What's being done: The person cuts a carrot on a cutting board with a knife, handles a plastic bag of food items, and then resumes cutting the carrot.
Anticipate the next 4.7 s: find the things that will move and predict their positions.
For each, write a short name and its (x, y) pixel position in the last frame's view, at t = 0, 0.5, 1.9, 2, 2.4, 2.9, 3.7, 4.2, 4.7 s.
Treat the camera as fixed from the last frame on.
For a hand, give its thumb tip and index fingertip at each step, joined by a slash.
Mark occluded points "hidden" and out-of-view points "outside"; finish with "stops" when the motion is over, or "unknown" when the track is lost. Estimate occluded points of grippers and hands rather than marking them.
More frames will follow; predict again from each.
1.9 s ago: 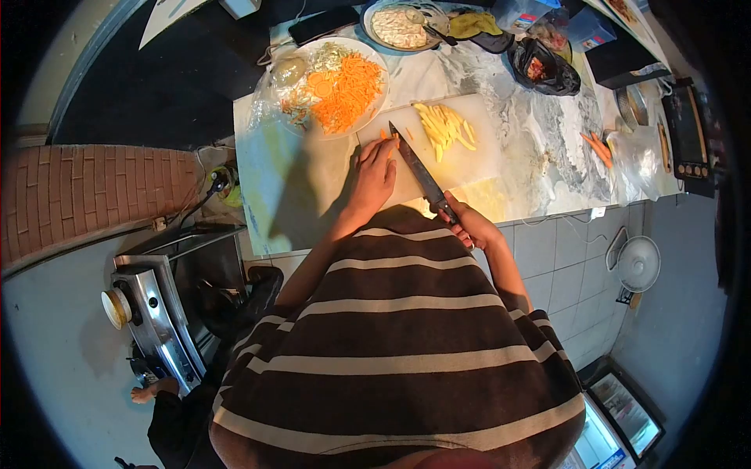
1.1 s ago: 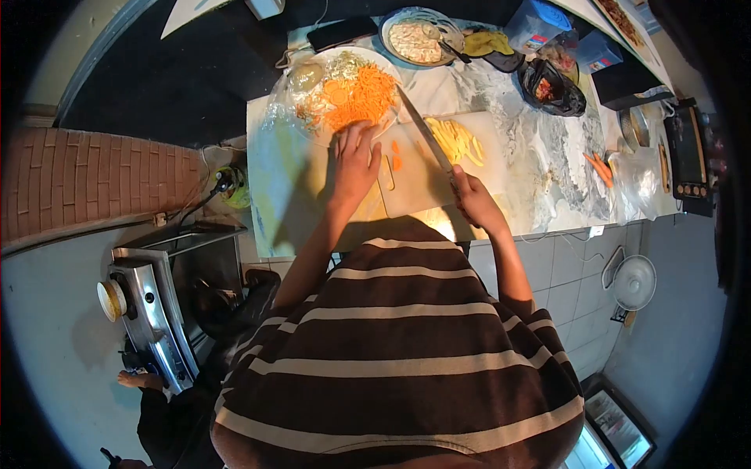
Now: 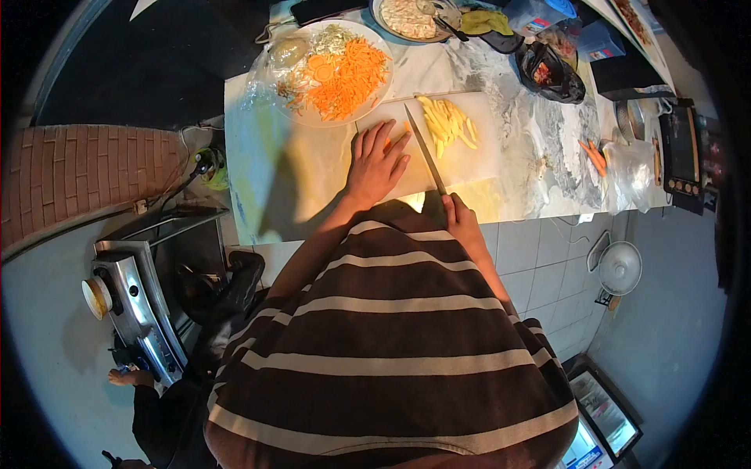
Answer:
carrot piece: (406, 128) (406, 129) (400, 133) (400, 133) (399, 132) (400, 129) (402, 131) (397, 137) (392, 144)
right hand: (445, 192)/(448, 204) (441, 194)/(445, 203) (438, 193)/(443, 198) (437, 194)/(443, 198) (437, 193)/(442, 198) (442, 188)/(444, 196) (434, 184)/(441, 187) (440, 192)/(447, 196) (446, 190)/(442, 196)

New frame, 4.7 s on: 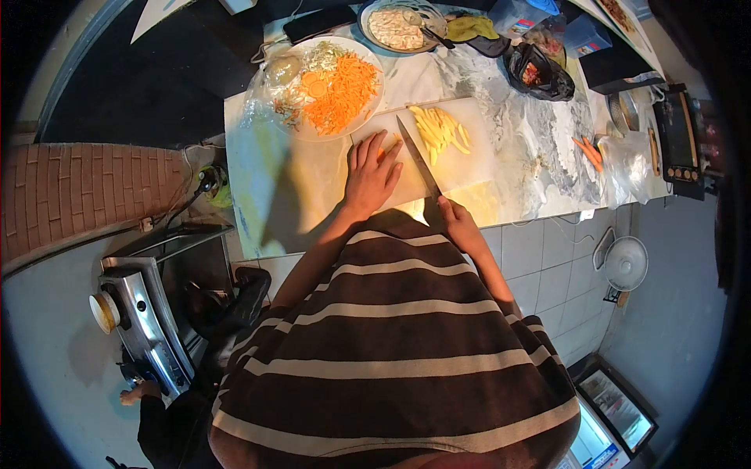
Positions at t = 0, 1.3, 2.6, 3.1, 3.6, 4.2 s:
kitchen knife: (421, 163) (408, 140) (416, 162) (416, 163) (411, 166) (407, 162)
carrot piece: (385, 154) (382, 156) (387, 137) (392, 140) hidden hidden
left hand: (400, 164)/(397, 140) (380, 125)/(369, 99) (391, 161)/(386, 137) (393, 166)/(393, 143) unknown
right hand: (441, 195)/(439, 203) (434, 164)/(433, 190) (436, 196)/(441, 206) (432, 201)/(440, 206) (430, 201)/(437, 208) (424, 196)/(433, 202)

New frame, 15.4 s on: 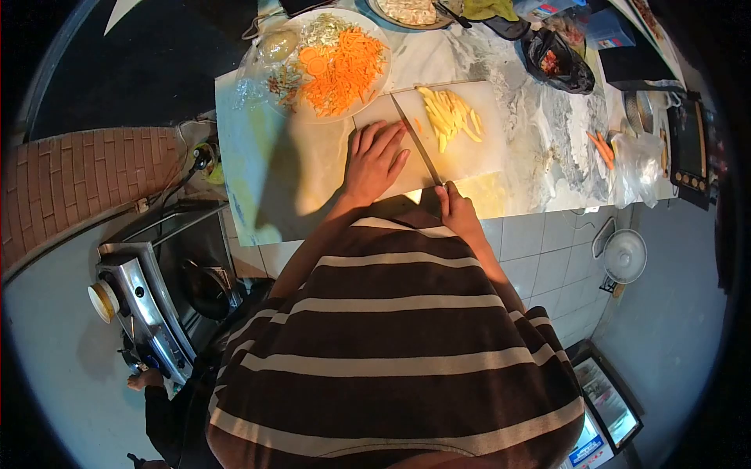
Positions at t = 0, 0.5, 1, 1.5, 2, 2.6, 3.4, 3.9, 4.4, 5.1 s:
kitchen knife: (419, 145) (418, 146) (419, 144) (420, 150) (434, 144) (425, 151) (428, 153) (428, 160) (422, 148) (460, 104)
carrot piece: (404, 125) (398, 123) (399, 126) (399, 127) (399, 126) (399, 125) (402, 129) (402, 127) (384, 130) (384, 130)
left hand: (404, 150)/(403, 127) (400, 147)/(396, 122) (399, 145)/(395, 120) (402, 148)/(401, 125) (402, 148)/(399, 126) (403, 150)/(401, 131) (408, 160)/(405, 137) (408, 161)/(408, 136) (400, 140)/(399, 111) (372, 140)/(354, 114)
right hand: (436, 186)/(444, 189) (435, 185)/(445, 188) (436, 183)/(443, 186) (435, 189)/(446, 188) (451, 187)/(447, 198) (445, 190)/(446, 195) (447, 188)/(439, 188) (448, 190)/(441, 208) (444, 173)/(445, 198) (476, 146)/(474, 164)

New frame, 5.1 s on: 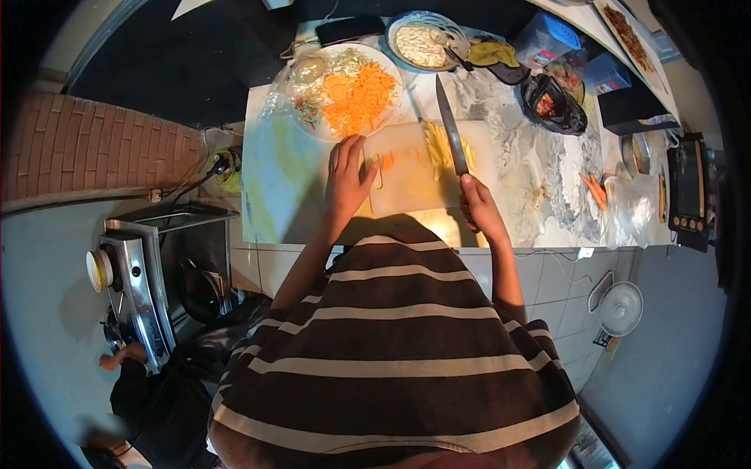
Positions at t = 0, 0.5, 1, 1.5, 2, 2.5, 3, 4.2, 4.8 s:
kitchen knife: (453, 135) (465, 148) (496, 173) (505, 160) (499, 159) (486, 145) (491, 160) (486, 171) (484, 168)
carrot piece: (387, 161) (387, 161) (387, 161) (387, 161) (418, 139) (423, 138) (428, 136) hidden hidden
white cutting board: (429, 166) (429, 166) (436, 163) (459, 157) (487, 152) stops
left hand: (374, 160)/(362, 135) (383, 167)/(369, 141) (406, 174)/(399, 147) (437, 165)/(432, 135) (456, 148)/(448, 123) (459, 158)/(459, 133) (462, 166)/(460, 140) (479, 172)/(476, 150) (477, 169)/(475, 150)
right hand: (464, 171)/(462, 189) (473, 189)/(466, 207) (497, 198)/(495, 206) (504, 194)/(503, 203) (516, 202)/(511, 198) (503, 186)/(499, 181) (506, 195)/(504, 194) (505, 204)/(503, 204) (501, 199)/(494, 210)

